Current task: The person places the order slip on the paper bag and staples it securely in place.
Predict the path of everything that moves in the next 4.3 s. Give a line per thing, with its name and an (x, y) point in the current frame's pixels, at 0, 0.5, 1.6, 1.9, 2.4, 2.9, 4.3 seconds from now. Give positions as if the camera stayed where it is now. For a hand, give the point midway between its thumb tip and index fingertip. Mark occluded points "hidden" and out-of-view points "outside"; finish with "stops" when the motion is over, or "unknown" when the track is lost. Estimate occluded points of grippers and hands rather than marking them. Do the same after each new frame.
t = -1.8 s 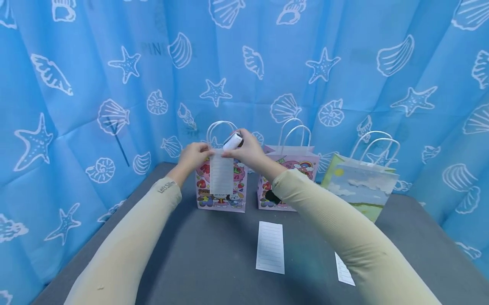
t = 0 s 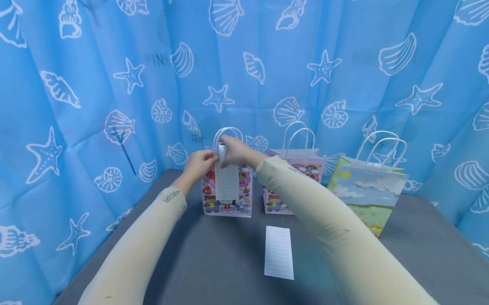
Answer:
small white stapler: (222, 152) (222, 152) (282, 140) (315, 152) (347, 164) (362, 170) (393, 196)
left hand: (223, 157) (223, 156) (223, 153) (218, 149) (212, 157) (209, 164) (215, 186)
right hand: (224, 156) (223, 156) (280, 141) (311, 151) (348, 156) (361, 163) (400, 188)

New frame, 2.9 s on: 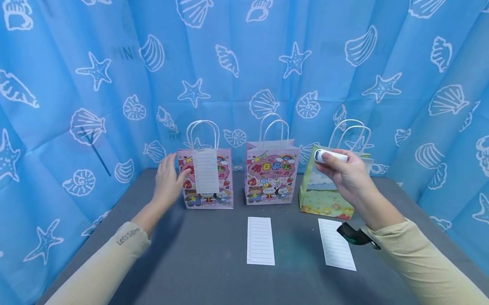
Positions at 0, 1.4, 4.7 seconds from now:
small white stapler: (331, 158) (359, 179) hidden
left hand: (187, 161) (194, 182) (204, 208)
right hand: (330, 151) (365, 172) unknown

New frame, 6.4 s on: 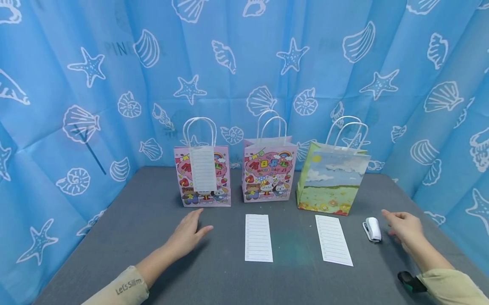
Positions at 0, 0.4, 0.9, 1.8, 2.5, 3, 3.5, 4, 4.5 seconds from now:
left hand: (211, 219) (221, 223) (226, 223) (235, 227) (240, 227) (243, 224) (250, 220) (253, 224) (254, 223)
right hand: (393, 213) (380, 204) (344, 198) (306, 211) (287, 219) (280, 219) (273, 222) (270, 223) (272, 226)

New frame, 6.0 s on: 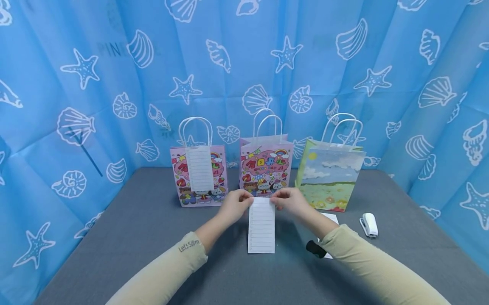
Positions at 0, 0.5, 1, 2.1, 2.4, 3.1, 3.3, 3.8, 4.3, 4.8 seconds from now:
white lined order slip: (261, 225) (263, 208) (266, 201) (267, 186) (267, 182) (266, 172) (268, 169) stops
left hand: (258, 199) (260, 189) (262, 181) (263, 169) (262, 166) (260, 155) (260, 148) (259, 137) (265, 145) (265, 148)
right hand: (275, 200) (279, 188) (281, 179) (283, 165) (282, 162) (281, 155) (283, 151) (283, 147) (284, 144) (280, 143)

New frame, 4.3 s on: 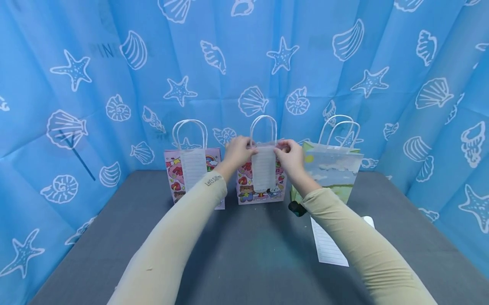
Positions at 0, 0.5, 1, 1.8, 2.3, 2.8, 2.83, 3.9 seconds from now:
right hand: (281, 146) (277, 145) (278, 148) (277, 148) (289, 145) (322, 150) (323, 150) (367, 170)

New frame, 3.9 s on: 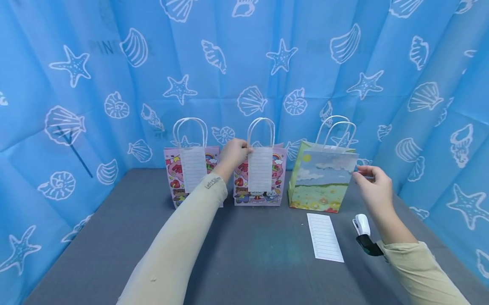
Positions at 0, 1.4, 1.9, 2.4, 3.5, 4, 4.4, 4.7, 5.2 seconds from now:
small white stapler: (361, 225) hidden hidden (356, 224) (344, 209) (335, 204) (331, 198) (327, 198) (325, 194)

